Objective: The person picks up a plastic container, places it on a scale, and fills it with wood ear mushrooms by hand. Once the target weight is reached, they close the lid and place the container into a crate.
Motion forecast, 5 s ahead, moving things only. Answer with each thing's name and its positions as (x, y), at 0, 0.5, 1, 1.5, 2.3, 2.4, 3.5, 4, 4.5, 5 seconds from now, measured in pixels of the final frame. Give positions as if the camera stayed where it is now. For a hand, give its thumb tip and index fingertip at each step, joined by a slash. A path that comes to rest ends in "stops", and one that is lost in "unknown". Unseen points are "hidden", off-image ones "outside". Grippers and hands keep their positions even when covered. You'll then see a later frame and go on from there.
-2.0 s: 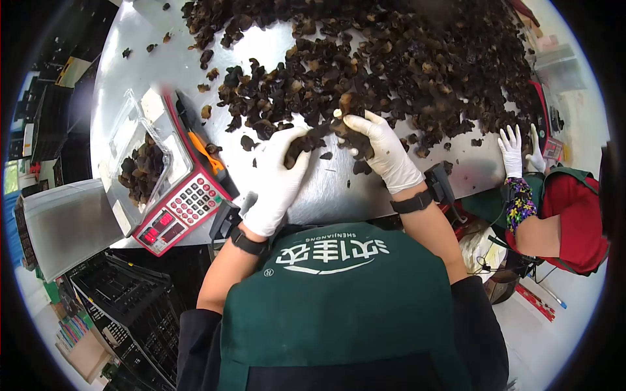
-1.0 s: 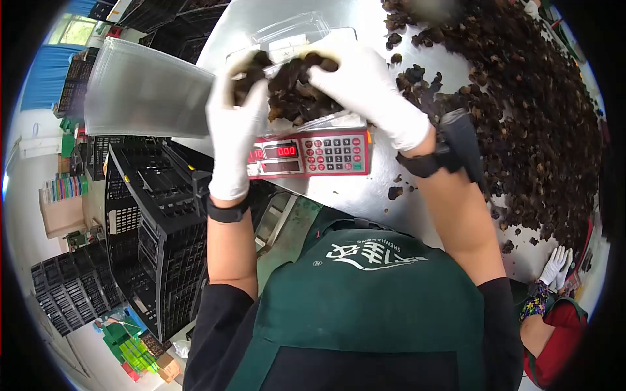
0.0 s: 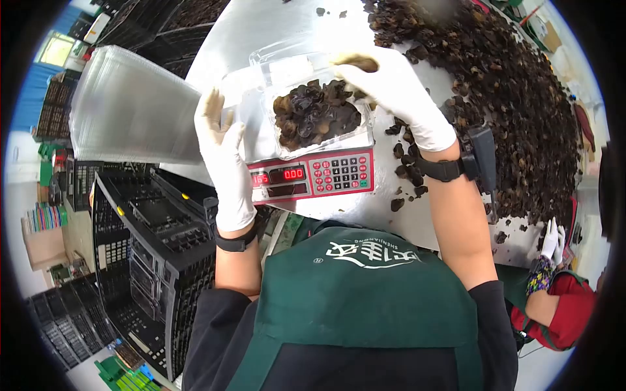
clear plastic clamshell container: (315, 112) (315, 112) (311, 115) (318, 116) (177, 215) (121, 243) hidden hidden hidden hidden
left hand: (240, 122)/(213, 89) (224, 133)/(206, 101) (260, 62)/(244, 45) (285, 154)/(270, 121) (136, 303)/(112, 261) (118, 319)/(97, 290) (77, 141)/(72, 123) (80, 85)/(83, 81) (300, 134)/(299, 121) (426, 162)/(442, 139)
right hand: (343, 71)/(336, 62) (448, 166)/(444, 169) (422, 173)/(419, 169) (372, 127)/(373, 138) (371, 190)/(360, 189) (369, 181)/(360, 185) (439, 148)/(416, 159) (477, 229)/(481, 221) (459, 208)/(465, 194) (445, 166)/(450, 145)

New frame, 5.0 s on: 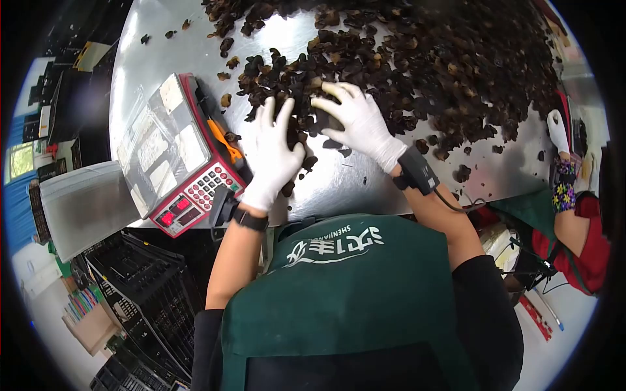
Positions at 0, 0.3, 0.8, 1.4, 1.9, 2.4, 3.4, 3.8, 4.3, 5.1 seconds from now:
handful of wood ear mushrooms: hidden (305, 165) (336, 132) (348, 106) (283, 114) (172, 161) (123, 186) hidden hidden hidden
handful of wood ear mushrooms: (326, 119) (372, 151) (364, 157) (392, 136) (380, 133) (247, 138) (131, 168) hidden hidden hidden
few wood ear mushroom pieces: hidden hidden hidden hidden hidden hidden hidden hidden (278, 184) (266, 164)
small clump of wood ear mushrooms: hidden hidden hidden hidden hidden hidden hidden hidden (300, 169) (330, 146)
left hand: (291, 140)/(294, 106) (304, 168)/(307, 146) (333, 146)/(335, 109) (355, 124)/(354, 110) (272, 75)/(292, 71) (147, 144)/(169, 125) (110, 181)/(111, 169) (123, 180)/(116, 171) (268, 194)/(270, 177) (273, 170)/(273, 155)
right hand: (329, 128)/(319, 103) (371, 160)/(365, 141) (366, 165)/(357, 147) (386, 140)/(387, 126) (377, 103)/(370, 97) (224, 114)/(220, 111) (131, 161)/(111, 150) (283, 112)/(266, 97) (305, 186)/(294, 163) (325, 150)/(331, 143)

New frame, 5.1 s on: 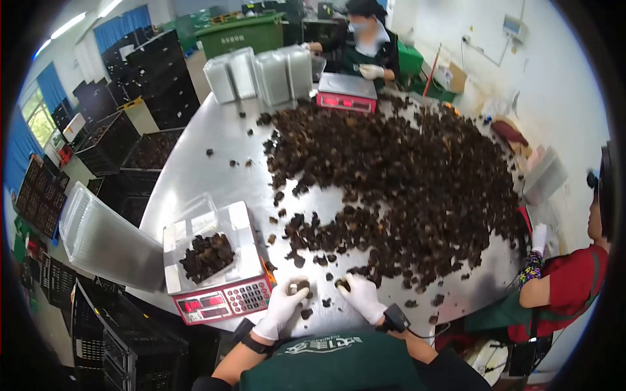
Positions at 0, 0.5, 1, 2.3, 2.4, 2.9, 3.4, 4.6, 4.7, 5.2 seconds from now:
clear plastic clamshell container: (205, 254) (205, 254) (205, 254) (205, 254) (205, 254) (205, 254) (205, 254) (205, 260) (207, 260) (229, 255)
few wood ear mushroom pieces: (301, 287) (286, 315) (266, 318) (269, 315) (264, 314) (170, 255) hidden hidden hidden hidden
small clump of wood ear mushrooms: (342, 284) (344, 293) (302, 306) (291, 311) (288, 308) (205, 246) (228, 241) (267, 256) (261, 256) (264, 268)
left hand: (306, 292)/(306, 283) (291, 315)/(298, 309) (274, 319)/(280, 319) (280, 319)/(280, 318) (276, 318)/(276, 316) (174, 250)/(175, 244) (124, 256)/(132, 242) (165, 260)/(161, 244) (179, 283)/(180, 268) (203, 284)/(199, 272)
right hand: (338, 287)/(344, 282) (335, 295)/(345, 289) (295, 306)/(303, 299) (283, 319)/(283, 310) (279, 315)/(280, 307) (201, 255)/(203, 245) (223, 230)/(222, 230) (259, 237)/(255, 246) (248, 241)/(247, 249) (251, 256)/(254, 268)

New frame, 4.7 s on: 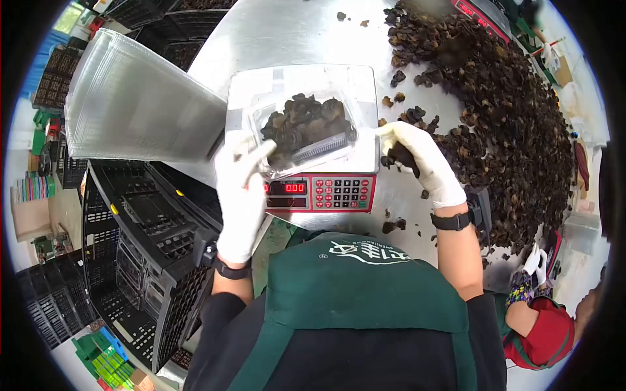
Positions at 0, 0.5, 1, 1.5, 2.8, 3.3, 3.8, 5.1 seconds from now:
clear plastic clamshell container: (305, 132) (338, 131) (363, 177) (292, 220) (146, 334) (148, 340) (148, 340) hidden
small clump of wood ear mushrooms: (402, 156) (400, 173) (417, 231) (388, 272) (308, 206) (257, 264) (269, 287) (369, 256)
left hand: (258, 164)/(267, 142) (296, 170)/(288, 147) (324, 222)/(315, 199) (255, 312)/(235, 291) (131, 329)/(125, 327) (237, 293)/(226, 285) (254, 299)/(253, 291) (90, 118)/(90, 104)
right hand: (393, 128)/(380, 136) (391, 151)/(384, 167) (409, 213)/(405, 222) (370, 252)/(381, 259) (301, 208)/(293, 203) (236, 260)/(236, 257) (237, 278)/(242, 276) (352, 259)/(352, 258)

